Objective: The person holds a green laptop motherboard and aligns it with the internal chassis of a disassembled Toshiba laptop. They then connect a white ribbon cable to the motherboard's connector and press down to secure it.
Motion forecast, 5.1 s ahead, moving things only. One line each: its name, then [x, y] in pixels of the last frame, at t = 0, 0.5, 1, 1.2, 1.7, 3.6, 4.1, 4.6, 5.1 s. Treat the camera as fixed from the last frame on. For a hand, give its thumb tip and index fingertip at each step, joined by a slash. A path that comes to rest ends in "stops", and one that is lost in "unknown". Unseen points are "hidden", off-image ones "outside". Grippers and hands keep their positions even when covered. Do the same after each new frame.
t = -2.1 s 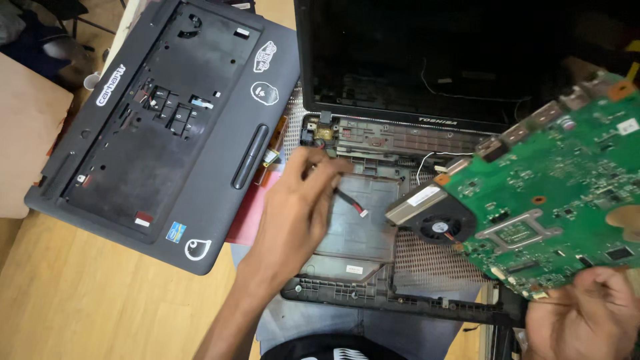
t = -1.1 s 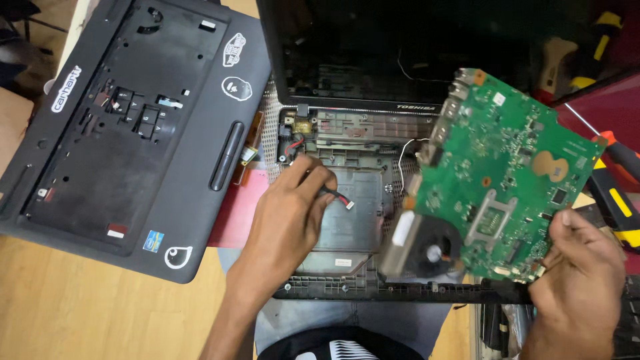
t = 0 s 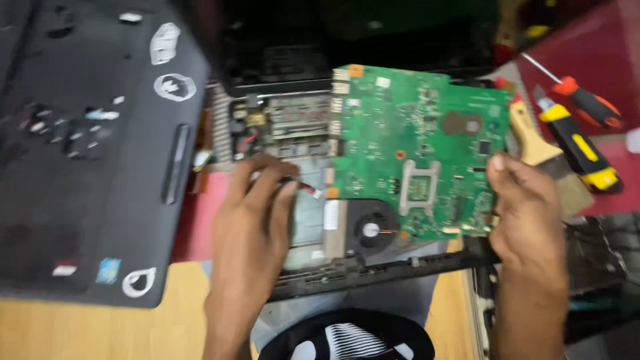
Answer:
green laptop motherboard with fan: [415, 155] [411, 154] [416, 159] [441, 182] [453, 179] hidden [613, 246] [493, 231] [491, 232]
black and red power cable with white plug: [300, 185] [290, 174] stops
left hand: [290, 188]/[299, 182] [338, 214]/[321, 180] [328, 210]/[313, 176] [332, 206]/[301, 151] [350, 225]/[334, 189] [390, 315]/[406, 285] [369, 277]/[386, 260] [395, 272]/[398, 237] [409, 253]/[397, 210]
right hand: [495, 165]/[489, 161] [509, 179]/[502, 167] [548, 190]/[509, 193] [513, 203]/[497, 177] [523, 237]/[534, 177] unknown

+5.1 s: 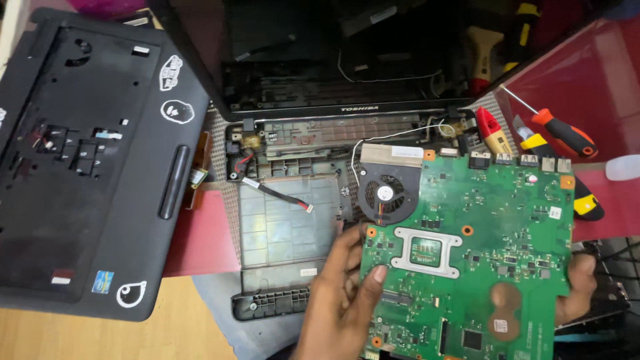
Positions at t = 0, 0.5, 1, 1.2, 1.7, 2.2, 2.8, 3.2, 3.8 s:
green laptop motherboard with fan: [464, 254] [464, 260] [479, 249] [461, 251] [439, 255] [412, 247] [424, 231] [421, 230] [417, 231]
left hand: [385, 272]/[376, 231] [379, 265]/[380, 226] [365, 272]/[372, 234] [365, 270]/[368, 235] [351, 255]/[333, 207] [341, 256]/[300, 219] [364, 232]/[335, 191] [360, 229]/[325, 197] [358, 221]/[344, 229]
right hand: [515, 281]/[553, 260] [560, 290]/[567, 277] [566, 262]/[570, 268] [556, 275]/[554, 270] [505, 317]/[510, 266] [486, 347]/[440, 314] [528, 234]/[516, 220] [513, 237]/[501, 224] [489, 238]/[475, 228]

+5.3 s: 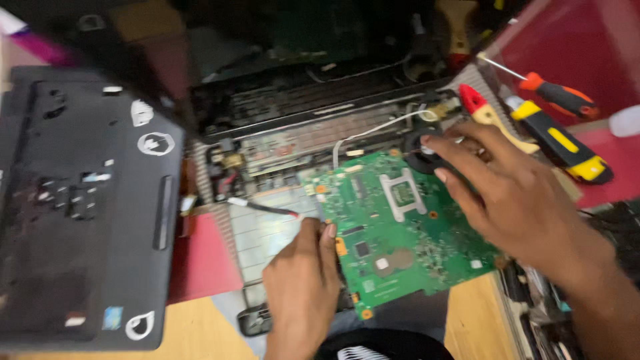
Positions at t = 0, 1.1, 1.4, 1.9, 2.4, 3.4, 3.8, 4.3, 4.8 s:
left hand: [333, 236]/[324, 244] [334, 238]/[327, 241] [327, 239]/[324, 242] [315, 231]/[315, 228] [300, 176]/[332, 170] [301, 162]/[338, 164] [300, 168]/[333, 154] [306, 162]/[354, 134] [299, 169]/[342, 141]
right hand: [446, 181]/[428, 146] [412, 159]/[407, 152] [416, 237]/[403, 203] [420, 249]/[413, 233] [406, 313]/[402, 242] [415, 301]/[401, 261] [413, 299]/[399, 261] [414, 300]/[398, 269] [413, 298]/[398, 272]

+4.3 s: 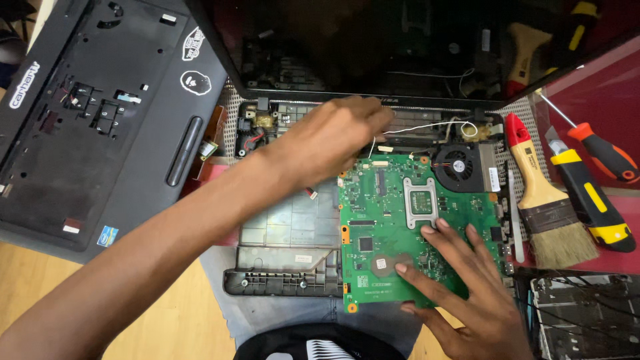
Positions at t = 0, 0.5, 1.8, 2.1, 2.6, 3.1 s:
thin white wire: [410, 129] [408, 127] [406, 134] [408, 130] [415, 127] [436, 127]
left hand: [336, 143]/[392, 128] [327, 148]/[378, 132] [355, 182]/[362, 160] [351, 184]/[358, 164] [354, 184]/[405, 144] [384, 169]/[432, 137]

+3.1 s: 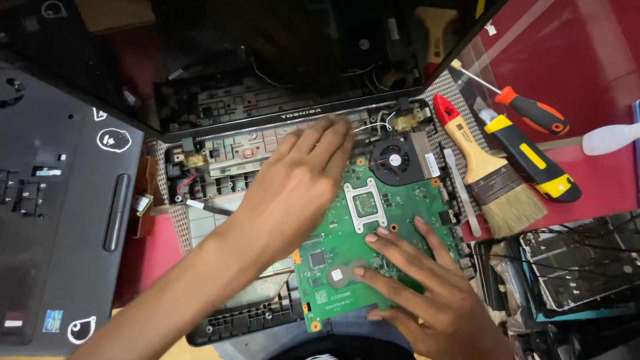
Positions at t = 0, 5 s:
green laptop motherboard with fan: [375, 240] [365, 225]
thin white wire: [361, 128] [321, 142]
left hand: [318, 183]/[354, 142] outside
right hand: [366, 318]/[357, 277] [372, 280]/[362, 262]

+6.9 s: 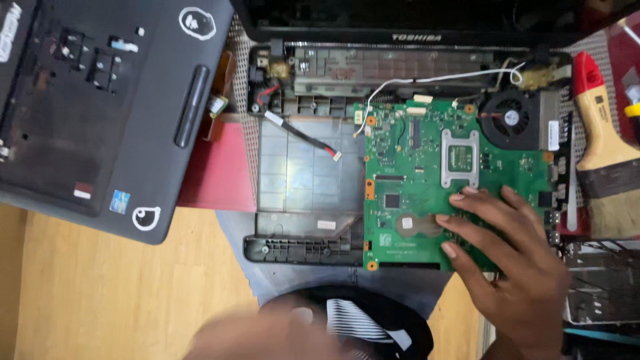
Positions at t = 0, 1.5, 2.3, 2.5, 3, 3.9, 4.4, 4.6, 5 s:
green laptop motherboard with fan: [455, 184] [457, 204] [470, 202] [478, 196] [474, 199] [481, 196] [470, 196] [465, 192] [472, 190]
right hand: [449, 246]/[443, 228] [612, 214]/[593, 188] outside/[608, 197] outside/[607, 204] outside/[608, 205] outside/[608, 210] [603, 226]/[590, 204] [559, 223]/[574, 206] [380, 278]/[391, 220]

